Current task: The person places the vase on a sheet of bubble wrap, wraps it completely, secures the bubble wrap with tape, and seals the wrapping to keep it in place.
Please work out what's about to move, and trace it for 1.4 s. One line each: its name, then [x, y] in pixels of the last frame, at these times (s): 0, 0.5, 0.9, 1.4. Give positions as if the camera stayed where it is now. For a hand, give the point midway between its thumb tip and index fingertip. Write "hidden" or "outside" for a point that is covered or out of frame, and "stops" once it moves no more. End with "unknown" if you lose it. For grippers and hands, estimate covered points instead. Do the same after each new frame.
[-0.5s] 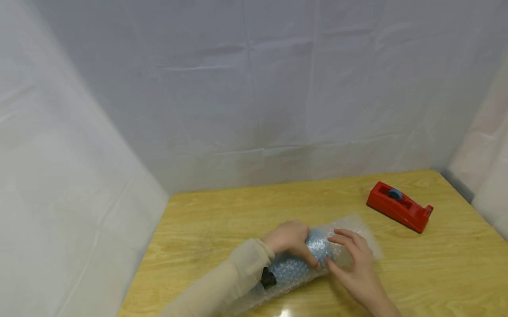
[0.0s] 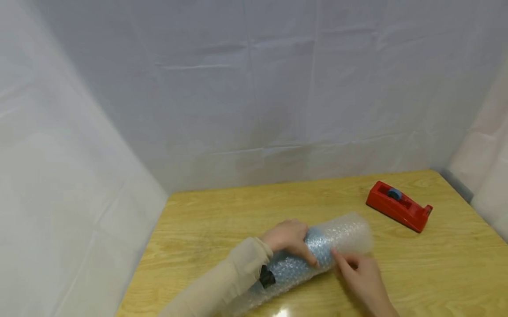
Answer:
left hand: [301, 252] [300, 249] [299, 245] [298, 239]
right hand: [326, 255] [320, 252] [316, 243] [312, 230]

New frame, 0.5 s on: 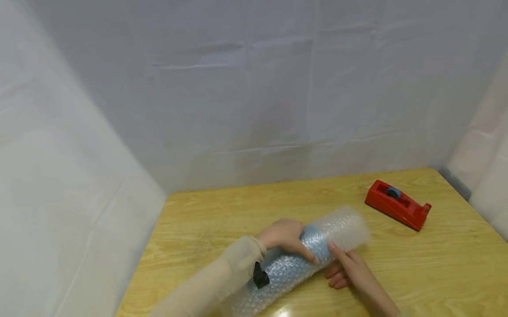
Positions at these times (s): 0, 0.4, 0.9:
left hand: [299, 248] [298, 244] [297, 238]
right hand: [320, 252] [315, 242] [312, 229]

